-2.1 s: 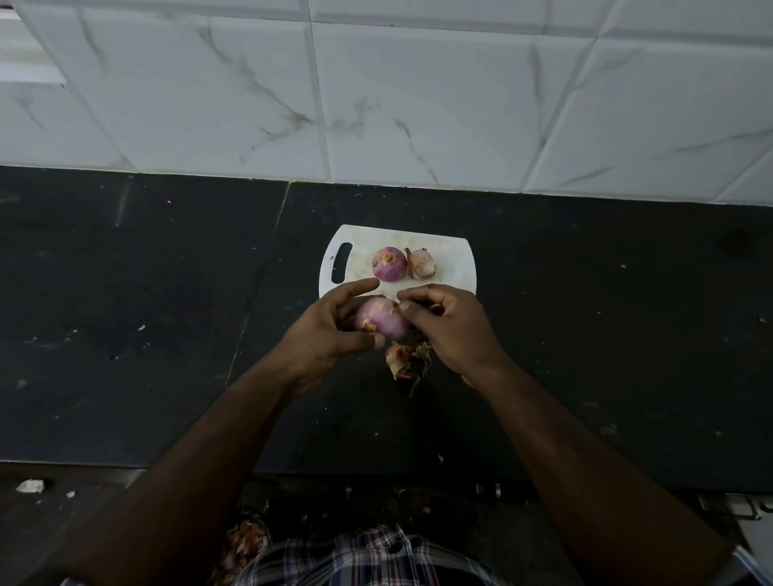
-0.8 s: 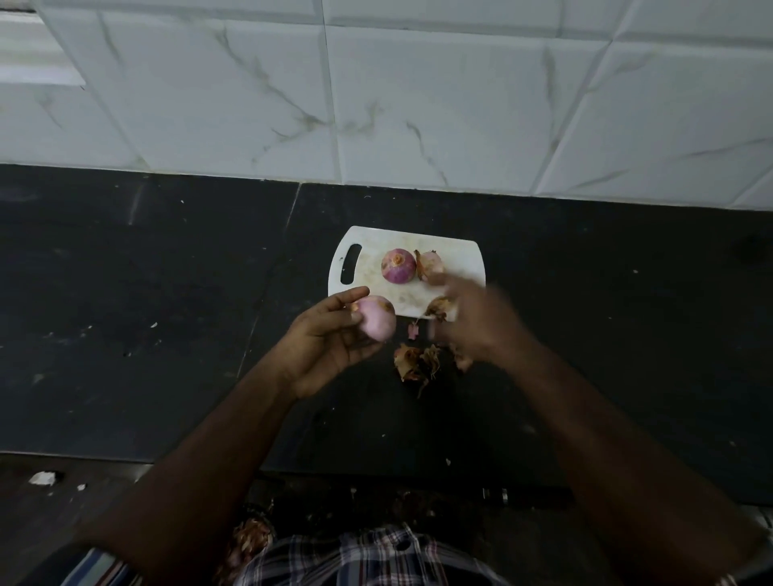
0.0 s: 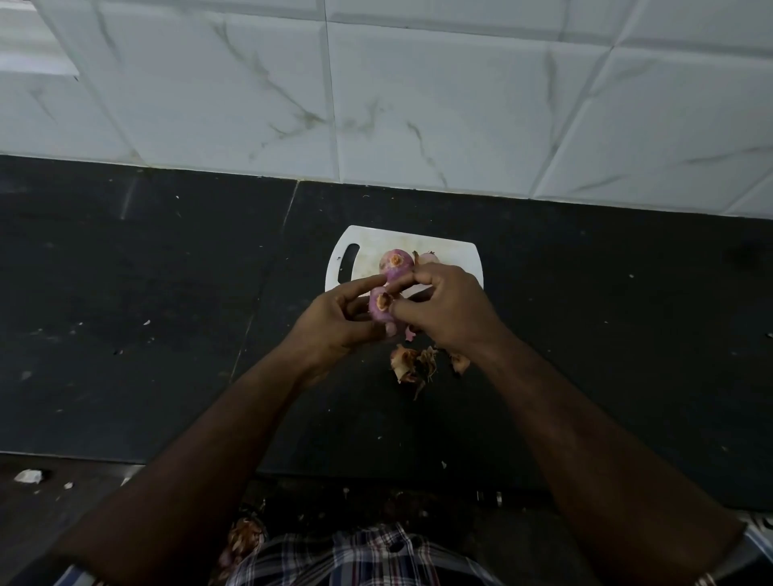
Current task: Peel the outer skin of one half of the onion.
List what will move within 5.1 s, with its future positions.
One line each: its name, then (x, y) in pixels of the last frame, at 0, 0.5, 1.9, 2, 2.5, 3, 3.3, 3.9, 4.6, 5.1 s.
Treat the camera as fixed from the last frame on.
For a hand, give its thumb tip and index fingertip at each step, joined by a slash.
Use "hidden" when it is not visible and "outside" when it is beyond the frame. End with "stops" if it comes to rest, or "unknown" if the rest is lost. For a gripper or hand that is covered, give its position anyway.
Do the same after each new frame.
partly peeled red onion: (384, 308) (392, 307) (397, 310) (397, 310) (386, 303) (391, 317) (388, 315) (396, 322) (391, 327) (393, 319)
left hand: (388, 337)/(392, 285) (400, 338)/(398, 285) (404, 333)/(402, 288) (404, 332)/(403, 289) (390, 309)/(389, 279) (385, 324)/(397, 289) (402, 342)/(407, 293) (398, 345)/(408, 312) (394, 334)/(407, 319) (388, 316)/(394, 300)
right hand: (378, 302)/(380, 289) (396, 299)/(404, 301) (411, 297)/(413, 303) (411, 297)/(414, 303) (447, 277)/(439, 278) (412, 294)/(403, 271) (401, 311)/(395, 287) (417, 302)/(405, 295) (406, 320)/(399, 306) (413, 300)/(408, 294)

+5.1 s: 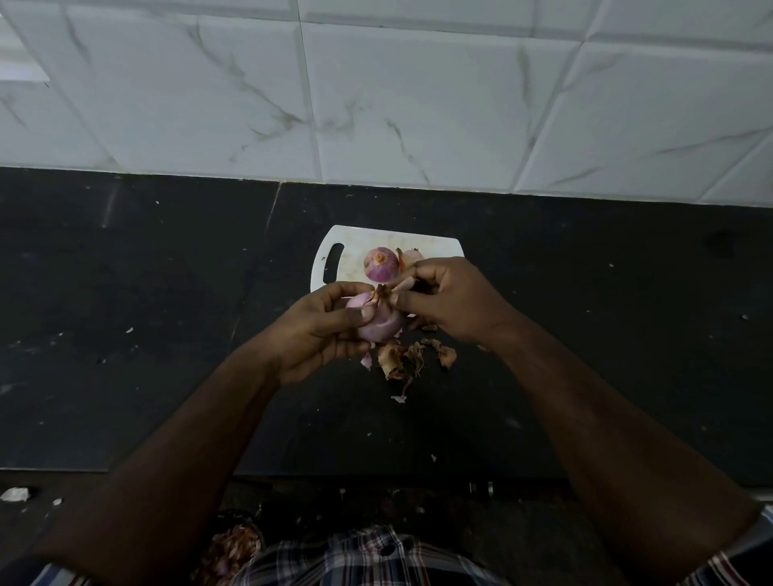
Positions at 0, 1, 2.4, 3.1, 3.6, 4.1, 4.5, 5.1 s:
partly peeled red onion: (376, 315) (368, 307) (353, 309) (367, 310) (375, 318) stops
left hand: (370, 312)/(377, 297) (391, 339)/(379, 296) (362, 333)/(366, 296) (368, 335)/(379, 289) (378, 344)/(383, 297) (387, 340)/(383, 296) stops
right hand: (395, 295)/(390, 290) (382, 303)/(375, 284) (419, 288)/(413, 275) (372, 306)/(368, 287) (398, 292)/(385, 299) (385, 318)/(383, 300) (389, 302)/(388, 297) (383, 320)/(384, 295)

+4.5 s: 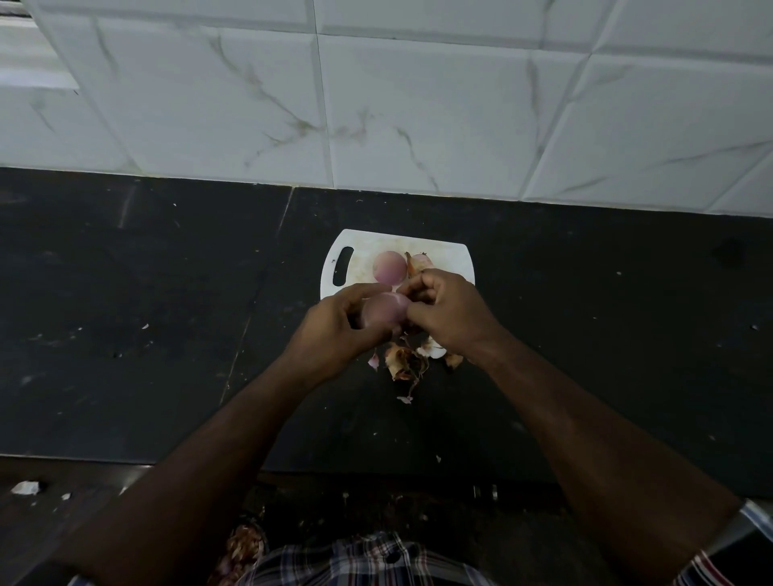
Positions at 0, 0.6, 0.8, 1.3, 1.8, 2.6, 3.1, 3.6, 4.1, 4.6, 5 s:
partly peeled red onion: (384, 313) (385, 315) (384, 317) (381, 316) (377, 316) (382, 311) (380, 309) (367, 306) (376, 314) stops
left hand: (394, 333)/(387, 292) (399, 336)/(385, 291) (391, 345)/(390, 292) (391, 337)/(388, 296) (380, 331)/(375, 298) (389, 335)/(379, 289) (383, 330)/(375, 287) (381, 314)/(375, 301) (388, 343)/(388, 304) (394, 345)/(392, 310) (381, 343)/(383, 300)
right hand: (398, 303)/(396, 298) (391, 320)/(393, 296) (385, 326)/(389, 294) (389, 309)/(390, 296) (400, 327)/(395, 306) (390, 320)/(388, 298) (408, 304)/(398, 295) (406, 316)/(400, 298) (379, 314)/(383, 288) (384, 319)/(386, 297) (406, 298)/(401, 288)

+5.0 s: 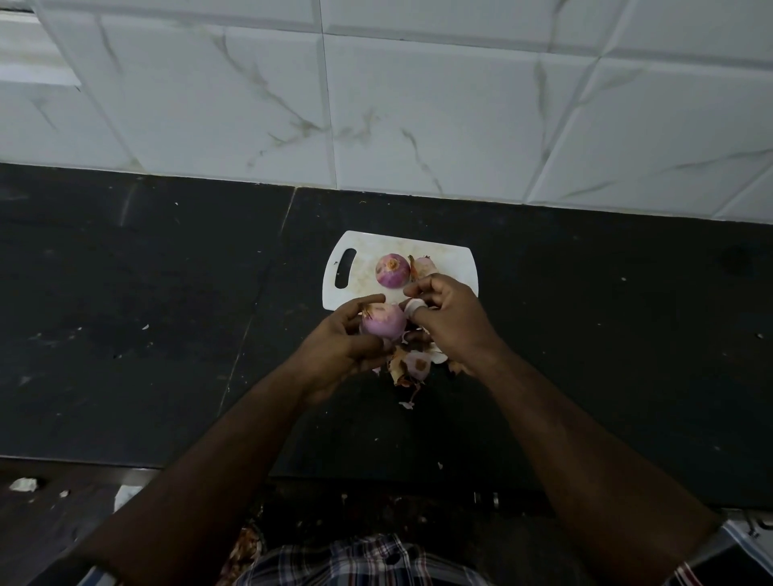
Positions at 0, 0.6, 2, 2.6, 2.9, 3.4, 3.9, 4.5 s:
partly peeled red onion: (383, 323) (371, 323) (385, 332) (386, 340) (380, 333) (368, 327) (374, 335) (376, 337)
left hand: (384, 349)/(387, 305) (391, 334)/(384, 303) (392, 357)/(386, 311) (381, 365)/(394, 323) (379, 346)/(390, 325) (366, 319)/(371, 317) (368, 308)/(374, 322) (359, 315)/(379, 323)
right hand: (410, 304)/(405, 293) (388, 326)/(383, 305) (386, 334)/(387, 313) (399, 361)/(403, 335) (390, 348)/(410, 335) (379, 357)/(392, 313) (372, 365)/(378, 324) (374, 365)/(386, 335)

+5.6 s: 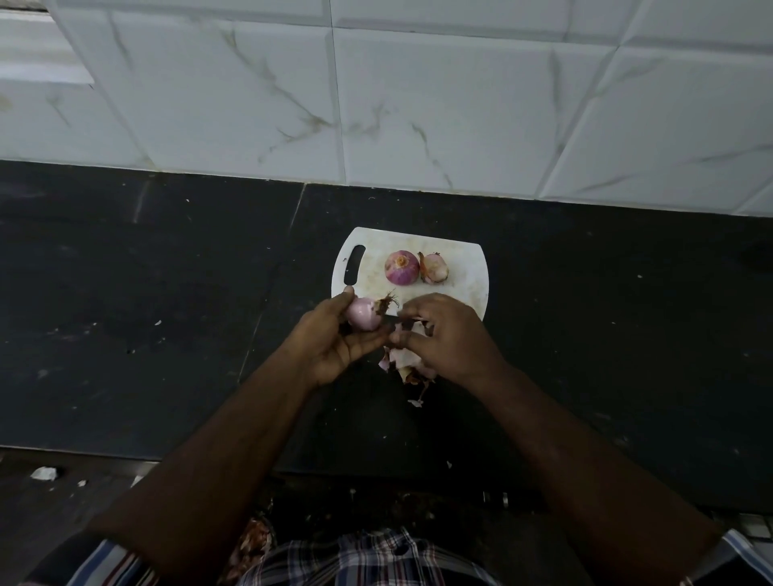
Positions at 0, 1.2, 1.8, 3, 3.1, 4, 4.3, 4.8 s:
partly peeled red onion: (365, 314) (380, 315) (378, 317) (387, 318) (386, 319) (382, 318) (379, 317) (367, 323)
left hand: (357, 292)/(373, 304) (375, 289)/(386, 309) (371, 287)/(387, 308) (387, 291)/(397, 310) (384, 292)/(396, 312) (384, 287)/(393, 308) (385, 297)/(385, 305) (387, 318)/(366, 310)
right hand: (391, 336)/(396, 314) (393, 306)/(383, 287) (395, 311)/(390, 297) (405, 314)/(403, 307) (406, 315)/(405, 305) (398, 317)/(402, 326) (408, 318)/(413, 334) (419, 334)/(416, 302)

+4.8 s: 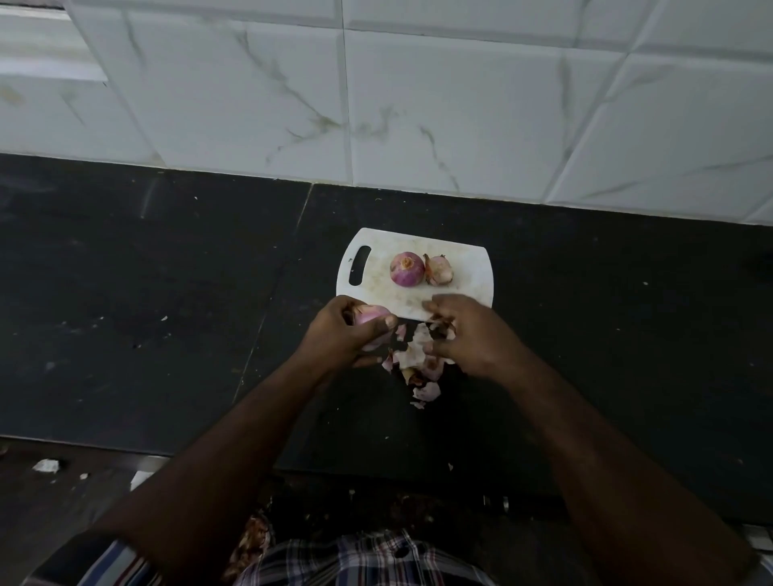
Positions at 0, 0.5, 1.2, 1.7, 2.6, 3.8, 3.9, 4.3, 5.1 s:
partly peeled red onion: (372, 324) (377, 326) (383, 325) (383, 328) (387, 331) (382, 321) (383, 320) (388, 324) (393, 336)
left hand: (392, 319)/(371, 311) (391, 348)/(390, 326) (401, 341)/(397, 322) (407, 353)/(404, 328) (397, 360)/(387, 319) (402, 345)/(397, 311) (400, 346)/(397, 310) (404, 352)/(398, 315) (407, 362)/(413, 327)
right hand: (423, 336)/(421, 304) (393, 306)/(397, 295) (392, 311)/(400, 309) (401, 318)/(408, 317) (407, 332)/(400, 309) (407, 322)/(403, 297) (413, 318)/(410, 299) (404, 321)/(397, 303) (404, 327)/(403, 320)

